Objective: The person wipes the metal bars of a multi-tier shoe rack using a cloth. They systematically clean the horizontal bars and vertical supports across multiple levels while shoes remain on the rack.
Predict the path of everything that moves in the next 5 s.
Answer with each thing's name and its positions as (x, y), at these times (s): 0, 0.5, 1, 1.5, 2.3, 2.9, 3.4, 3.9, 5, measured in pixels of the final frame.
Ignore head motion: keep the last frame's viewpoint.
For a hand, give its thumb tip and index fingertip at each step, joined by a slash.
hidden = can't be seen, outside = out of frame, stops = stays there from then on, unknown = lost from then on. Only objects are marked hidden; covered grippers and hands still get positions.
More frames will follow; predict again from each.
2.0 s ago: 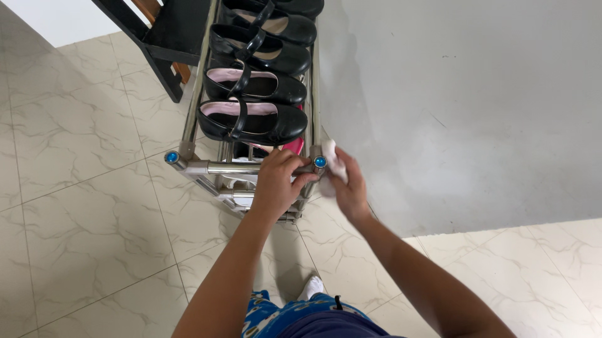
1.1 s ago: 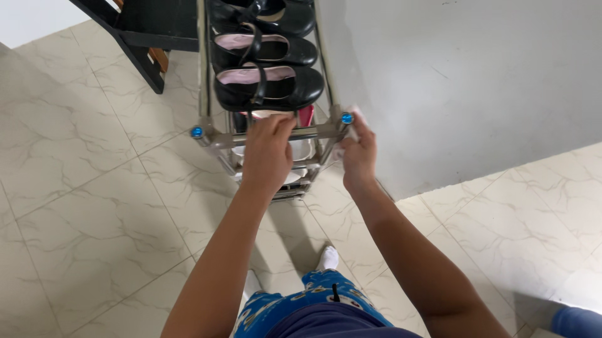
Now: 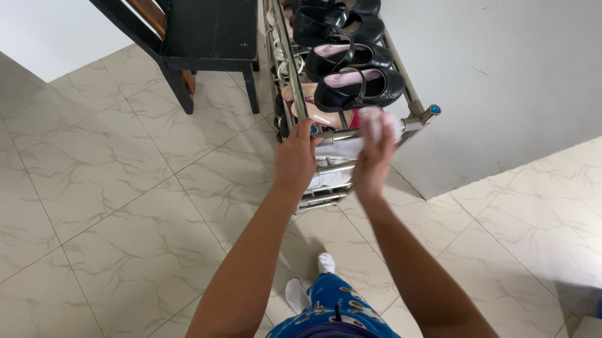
pale pink cloth: (378, 123) (410, 122) (325, 128) (281, 70) outside outside outside outside (296, 25)
metal multi-tier shoe rack: (339, 99) (339, 99) (339, 99) (339, 99) (339, 99) (339, 99) (339, 99) (339, 99) (314, 11)
left hand: (320, 137)/(310, 125) (331, 138)/(322, 125) (291, 127)/(295, 125) (219, 121)/(227, 125) (219, 55)/(224, 61) outside outside outside outside
right hand: (370, 151)/(362, 116) (395, 147)/(395, 117) (326, 160)/(318, 133) (282, 98)/(272, 102) (274, 20)/(272, 22) outside outside outside (318, 15)/(318, 19)

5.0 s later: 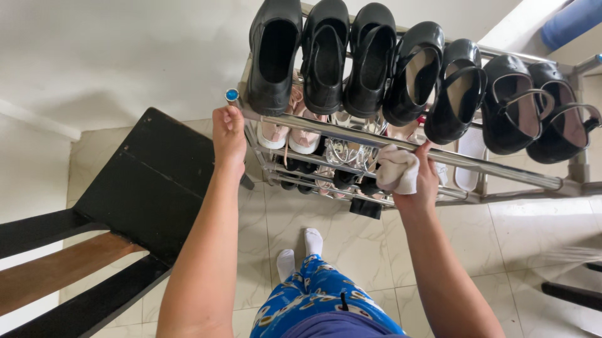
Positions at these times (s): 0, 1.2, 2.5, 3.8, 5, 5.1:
pale pink cloth: (397, 170) (323, 169) (281, 123) (233, 109) (231, 61) (233, 78)
metal multi-tier shoe rack: (395, 131) (375, 122) (378, 127) stops
left hand: (235, 107)/(237, 112) (247, 118)/(247, 122) (267, 136)/(270, 131) (226, 112)/(224, 99) (231, 77)/(223, 55) (238, 97)/(233, 79)
right hand: (430, 147)/(419, 145) (327, 172)/(336, 159) (282, 137)/(284, 117) (309, 129)/(320, 99) (293, 147)/(298, 133) (297, 146)/(299, 129)

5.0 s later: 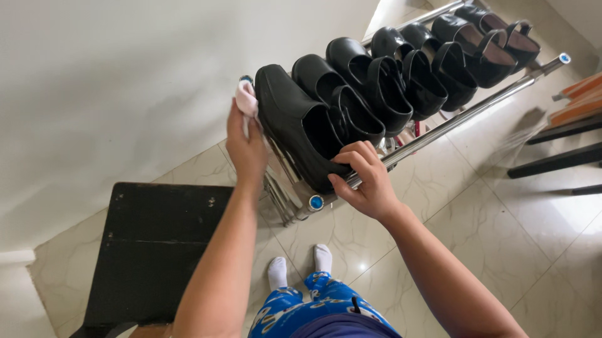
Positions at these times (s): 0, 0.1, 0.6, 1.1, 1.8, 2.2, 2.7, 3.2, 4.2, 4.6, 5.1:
pale pink cloth: (246, 100) (253, 116) (301, 205) (289, 226) (421, 156) (402, 155) (328, 173) (429, 155) (514, 134) (500, 149) (447, 167)
left hand: (250, 116)/(237, 96) (262, 134)/(252, 117) (295, 217)/(293, 199) (268, 226)/(290, 209) (282, 173)/(269, 167) (288, 172)/(274, 168) (289, 175)/(275, 170) (326, 200)/(317, 195) (409, 178)/(399, 164) (365, 224)/(349, 225) (375, 225)/(361, 208)
right hand: (333, 176)/(336, 162) (337, 175)/(337, 158) (353, 177)/(355, 150) (301, 226)/(288, 209) (397, 165)/(424, 143) (405, 172)/(398, 147) (334, 195)/(322, 174) (422, 173)/(422, 151) (509, 152)/(513, 129) (494, 154)/(506, 142) (445, 178)/(448, 159)

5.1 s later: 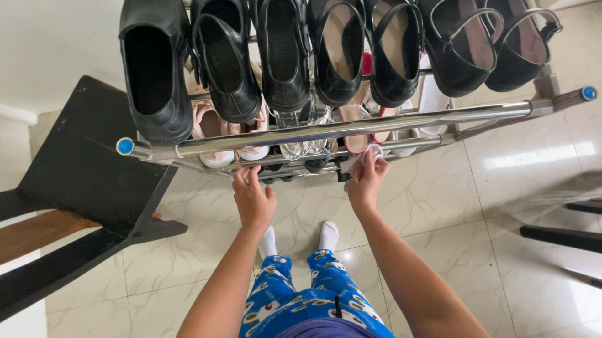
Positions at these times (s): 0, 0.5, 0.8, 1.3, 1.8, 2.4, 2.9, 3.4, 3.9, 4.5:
pale pink cloth: (365, 158) (387, 160) (416, 171) (345, 189) (374, 187) (380, 189) (380, 193) (381, 197) (414, 200) (417, 200)
white slipper: (434, 103) (434, 103) (434, 103) (434, 103) (455, 138) (447, 151) (439, 151) (438, 150) (436, 150) (448, 143)
left hand: (268, 188)/(257, 166) (282, 200)/(266, 177) (333, 200)/(331, 193) (347, 176)/(343, 163) (388, 159)/(376, 154) (379, 156)/(365, 162) (381, 161)/(374, 163) (385, 165)/(371, 164) (426, 177)/(410, 173) (426, 171)/(424, 165)
right hand: (361, 168)/(368, 150) (383, 163)/(390, 153) (414, 179)/(417, 164) (365, 189)/(367, 175) (430, 148)/(449, 138) (427, 156)/(438, 126) (399, 151)/(406, 132) (404, 156)/(420, 143) (426, 158)/(436, 143) (429, 147)/(442, 132)

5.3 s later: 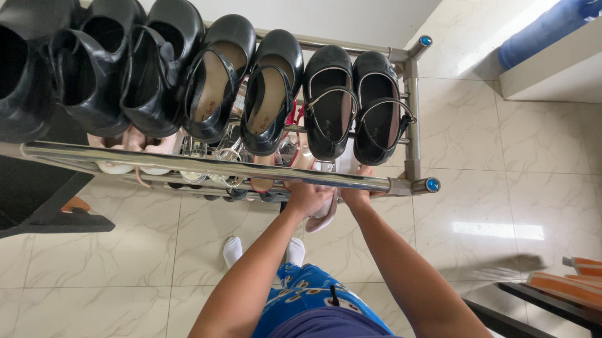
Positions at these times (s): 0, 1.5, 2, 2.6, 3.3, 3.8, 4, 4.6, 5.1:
pale pink cloth: (322, 212) (367, 223) (390, 182) (393, 184) (386, 181) (375, 184) (371, 186) (357, 190) (260, 162)
white slipper: (346, 160) (377, 172) stops
left hand: (333, 188)/(326, 183) (361, 201)/(359, 196) (360, 193)/(355, 191) (367, 199)/(362, 185) (368, 198)/(362, 183) (371, 198)/(363, 183) (370, 200)/(364, 188) (299, 246)/(302, 230) (204, 228)/(198, 211)
right hand: (346, 171)/(359, 156) (371, 222)/(389, 211) (393, 183)/(389, 177) (391, 171)/(385, 166) (389, 183)/(384, 182) (389, 179)/(387, 175) (399, 183)/(400, 182) (343, 201)/(351, 191) (252, 177)/(254, 162)

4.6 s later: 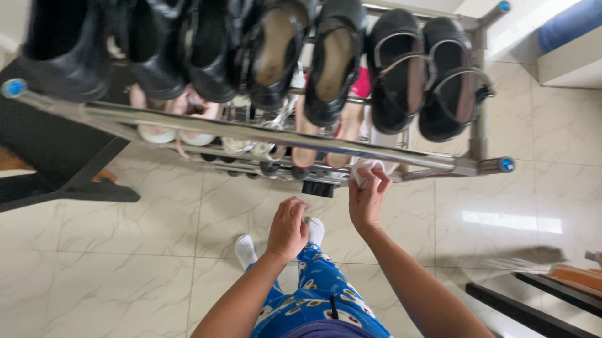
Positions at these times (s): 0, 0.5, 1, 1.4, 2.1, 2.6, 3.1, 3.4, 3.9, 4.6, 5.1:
pale pink cloth: (369, 171) (267, 132) (210, 105) (250, 129) (162, 53) (148, 50) (199, 96) (205, 109) (192, 103) (291, 130) (320, 154)
left hand: (302, 223)/(306, 208) (207, 197)/(201, 179) (190, 161)/(184, 145) (180, 126)/(179, 121) (123, 44)/(164, 58) (116, 31)/(154, 38) (158, 69)/(176, 68) (176, 87)/(193, 90) (174, 87)/(187, 91) (191, 118)/(195, 114) (228, 135)/(234, 133)
right hand: (352, 182)/(362, 171) (259, 149)/(261, 133) (214, 131)/(201, 109) (247, 147)/(246, 128) (162, 51)/(175, 39) (141, 59)/(156, 43) (199, 95)/(215, 88) (202, 114)/(210, 103) (187, 108)/(200, 97) (302, 129)/(300, 124) (328, 149)/(324, 144)

